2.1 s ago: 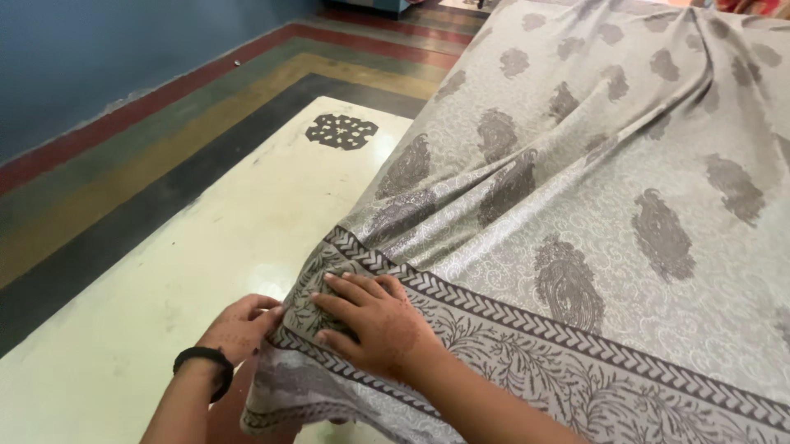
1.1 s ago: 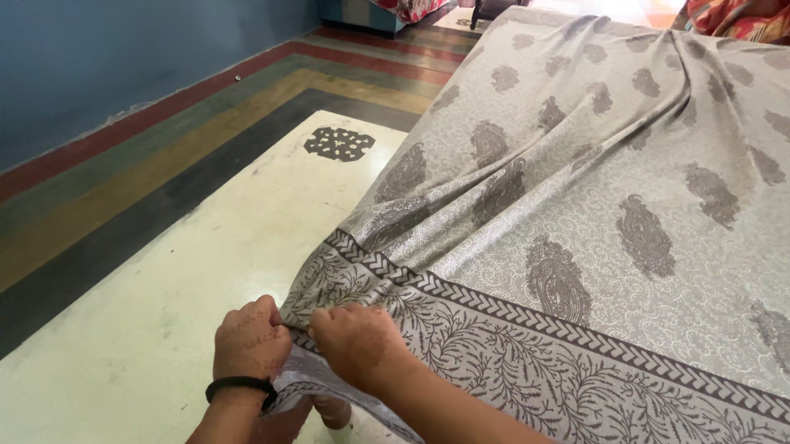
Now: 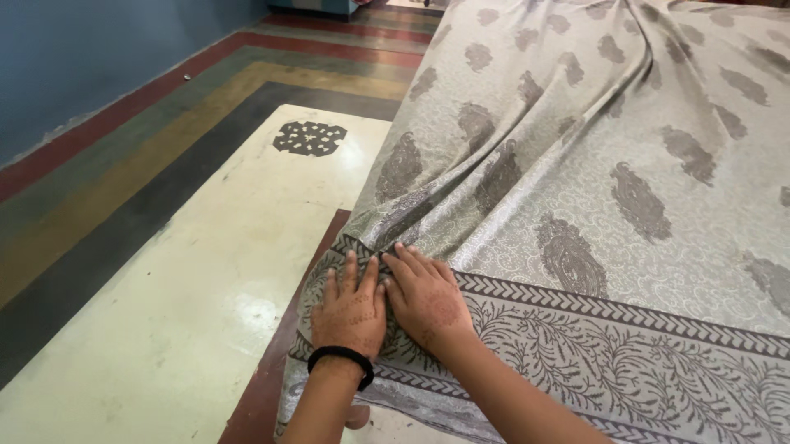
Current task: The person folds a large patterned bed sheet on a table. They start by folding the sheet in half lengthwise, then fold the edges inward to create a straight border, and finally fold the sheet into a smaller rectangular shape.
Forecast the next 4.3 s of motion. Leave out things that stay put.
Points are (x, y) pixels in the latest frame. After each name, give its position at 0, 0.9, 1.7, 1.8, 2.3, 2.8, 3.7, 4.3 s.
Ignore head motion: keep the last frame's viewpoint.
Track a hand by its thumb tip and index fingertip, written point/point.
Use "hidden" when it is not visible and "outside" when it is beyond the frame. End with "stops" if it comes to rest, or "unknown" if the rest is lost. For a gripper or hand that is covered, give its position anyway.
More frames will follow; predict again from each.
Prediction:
grey patterned bed sheet: (592, 185) (599, 162) (513, 163) (504, 162) (513, 186) (523, 172) (531, 184) (529, 183)
left hand: (382, 289)/(369, 260) (356, 284)/(347, 282) (321, 280)/(319, 249) (311, 285)/(313, 254) (282, 306)/(270, 263) (255, 312)/(276, 294) (271, 305)/(283, 293) (270, 314)/(282, 305)
right hand: (388, 282)/(391, 254) (416, 281)/(398, 257) (321, 289)/(324, 256) (313, 289)/(319, 257) (306, 314)/(290, 273) (312, 297)/(301, 280) (323, 309)/(319, 303) (308, 316)/(319, 320)

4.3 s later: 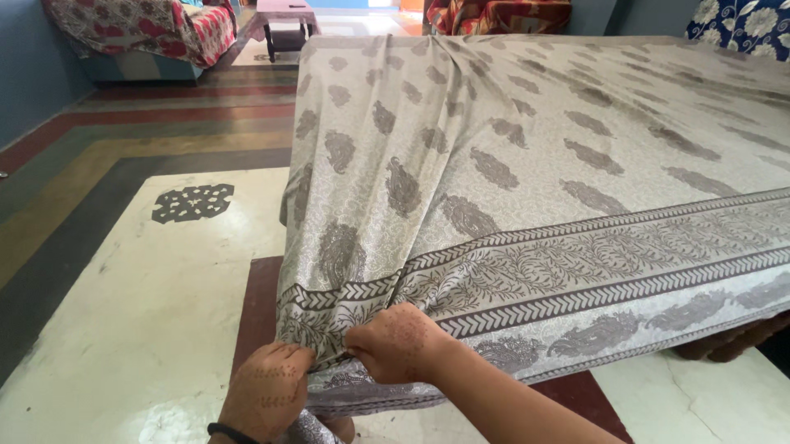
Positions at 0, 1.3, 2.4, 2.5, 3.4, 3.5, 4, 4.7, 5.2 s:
grey patterned bed sheet: (509, 179) (508, 182) (506, 178) (504, 176) (523, 170) (526, 170) (535, 179) (499, 177) (480, 166)
left hand: (301, 371)/(309, 358) (316, 343)/(316, 326) (303, 311)/(284, 330) (298, 303)/(287, 319) (310, 343)/(291, 341) (311, 350)/(299, 345) (301, 353)/(290, 352) (383, 285)/(390, 260) (395, 253)/(391, 235)
right hand: (358, 351)/(366, 352) (356, 347)/(354, 338) (357, 340)/(352, 300) (354, 340)/(347, 301) (376, 346)/(360, 304) (380, 353)/(360, 303) (376, 309)/(372, 304) (421, 279)/(433, 253) (409, 243)/(421, 241)

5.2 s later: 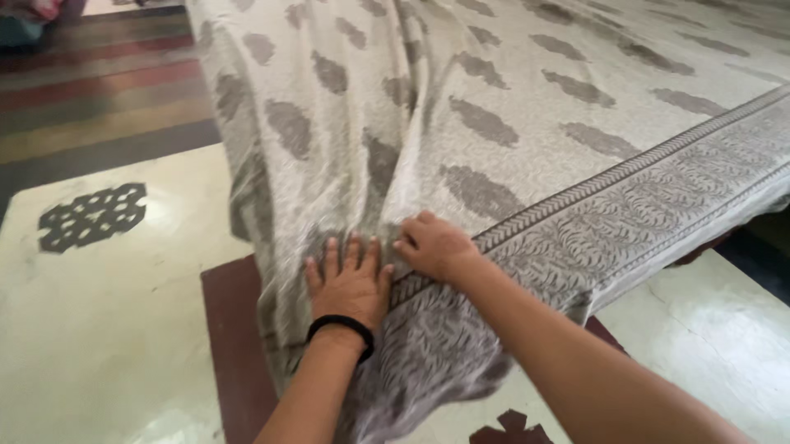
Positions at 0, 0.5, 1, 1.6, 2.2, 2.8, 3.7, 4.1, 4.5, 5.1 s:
grey patterned bed sheet: (469, 136) (460, 116) (454, 109) (456, 108) (478, 114) (475, 107) (466, 108) (463, 108) (462, 108) (457, 105)
left hand: (388, 265)/(372, 239) (345, 216)/(315, 199) (345, 201)/(338, 203) (349, 185)/(340, 192) (358, 220)/(324, 206) (338, 234)/(327, 246) (297, 267)/(289, 271) (315, 249)/(294, 253) (330, 243)/(335, 260) (360, 208)/(355, 185)
right hand: (398, 246)/(408, 236) (377, 216)/(393, 222) (397, 200)/(405, 202) (397, 214)/(401, 194) (402, 224)/(400, 205) (389, 234)/(394, 208) (363, 248)/(365, 212) (362, 248)/(365, 214) (362, 245)/(368, 212) (394, 218)/(421, 186)

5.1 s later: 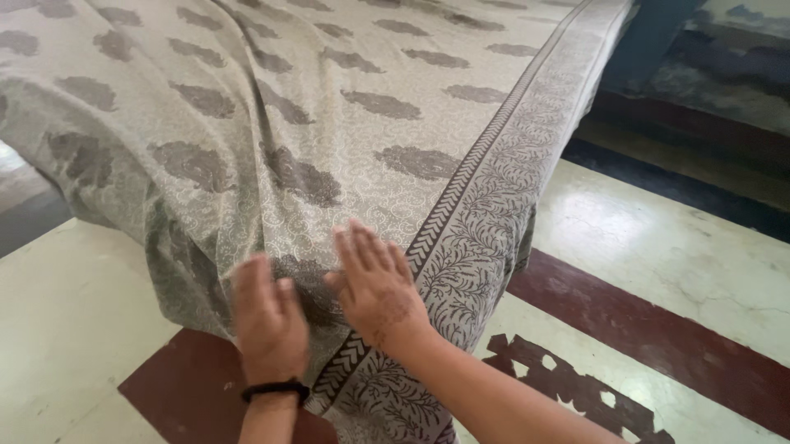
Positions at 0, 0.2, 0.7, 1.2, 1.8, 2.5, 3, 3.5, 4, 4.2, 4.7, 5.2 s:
grey patterned bed sheet: (346, 133) (341, 126) (335, 120) (349, 124) (364, 119) (363, 126) (359, 128) (363, 131) (364, 130) (365, 132) (362, 130) (349, 129)
left hand: (286, 277)/(263, 254) (351, 273)/(341, 250) (318, 268)/(291, 243) (307, 268)/(295, 257) (264, 256)/(227, 261) (228, 275)/(222, 294) (237, 304)/(239, 320) (263, 324)/(271, 327) (232, 342)/(242, 352) (311, 364)/(280, 340) (310, 380)/(309, 384) (261, 281)/(255, 242)
right hand: (330, 272)/(342, 226) (357, 267)/(364, 233) (347, 285)/(348, 241) (342, 257)/(350, 224) (298, 257)/(294, 228) (281, 257)/(280, 231) (270, 279)/(266, 250) (274, 273)/(270, 244) (278, 280)/(269, 243) (280, 279)/(271, 243) (280, 280)/(269, 242) (278, 272)/(282, 217)

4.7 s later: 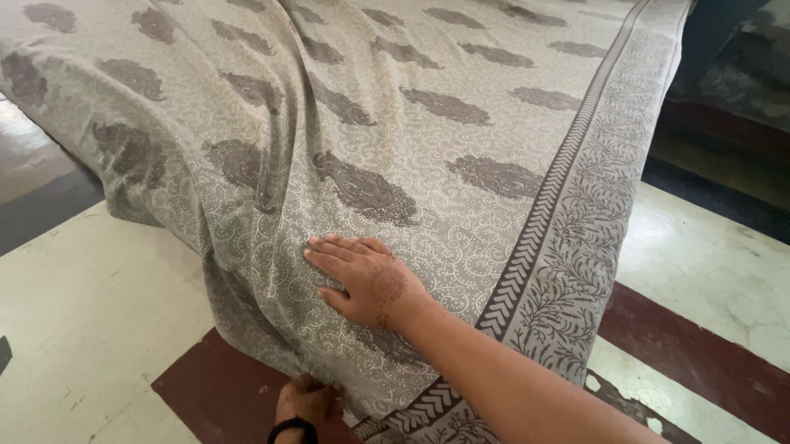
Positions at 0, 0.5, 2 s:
grey patterned bed sheet: (407, 136) (400, 136) (382, 156)
left hand: (330, 388)/(330, 391) (296, 287)/(293, 247) (320, 280)/(300, 254)
right hand: (321, 291)/(310, 250) (317, 282)/(323, 223) (363, 269)/(392, 237)

